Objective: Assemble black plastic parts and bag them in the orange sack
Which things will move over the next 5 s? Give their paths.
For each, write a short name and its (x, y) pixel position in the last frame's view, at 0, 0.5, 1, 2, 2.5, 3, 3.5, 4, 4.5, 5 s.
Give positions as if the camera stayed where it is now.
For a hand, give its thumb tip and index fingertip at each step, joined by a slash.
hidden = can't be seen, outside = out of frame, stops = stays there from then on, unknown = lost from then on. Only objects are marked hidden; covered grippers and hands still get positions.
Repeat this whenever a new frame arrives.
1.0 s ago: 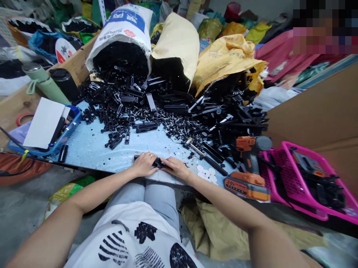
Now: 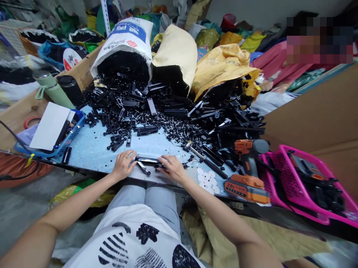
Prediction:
black hinged plastic assembly: (148, 162) (163, 168) (165, 169) (160, 223) (166, 174) hidden hidden hidden hidden hidden
black plastic bracket piece: hidden hidden hidden hidden hidden hidden hidden (159, 156) (169, 161) (172, 157)
black plastic arm piece: hidden hidden hidden hidden hidden hidden hidden (132, 123) (160, 154) (166, 155)
left hand: (135, 162)/(137, 157) (142, 168)/(137, 171) (142, 169)/(141, 170) (151, 203)/(145, 198) (159, 181)/(166, 161) (152, 137)/(155, 125) (125, 110)/(120, 109) (138, 122)/(136, 118) (163, 154)/(165, 145) (167, 155)/(172, 147)
right hand: (158, 168)/(156, 157) (140, 161)/(136, 156) (139, 161)/(136, 155) (183, 229)/(187, 209) (160, 152)/(158, 146) (168, 101)/(165, 96) (160, 132)/(156, 125) (160, 160)/(158, 151) (169, 152)/(166, 142) (169, 159)/(171, 146)

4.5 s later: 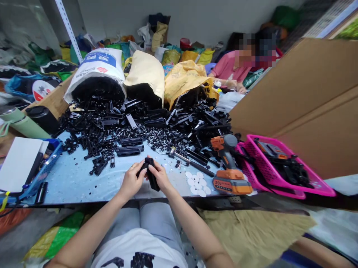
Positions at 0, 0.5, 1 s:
black plastic bracket piece: (153, 175) (154, 170) (162, 169)
left hand: (145, 169)/(146, 159) (147, 169)/(151, 160) (149, 168)/(152, 168)
right hand: (150, 165)/(147, 156) (151, 173)/(151, 159) (156, 168)/(155, 153)

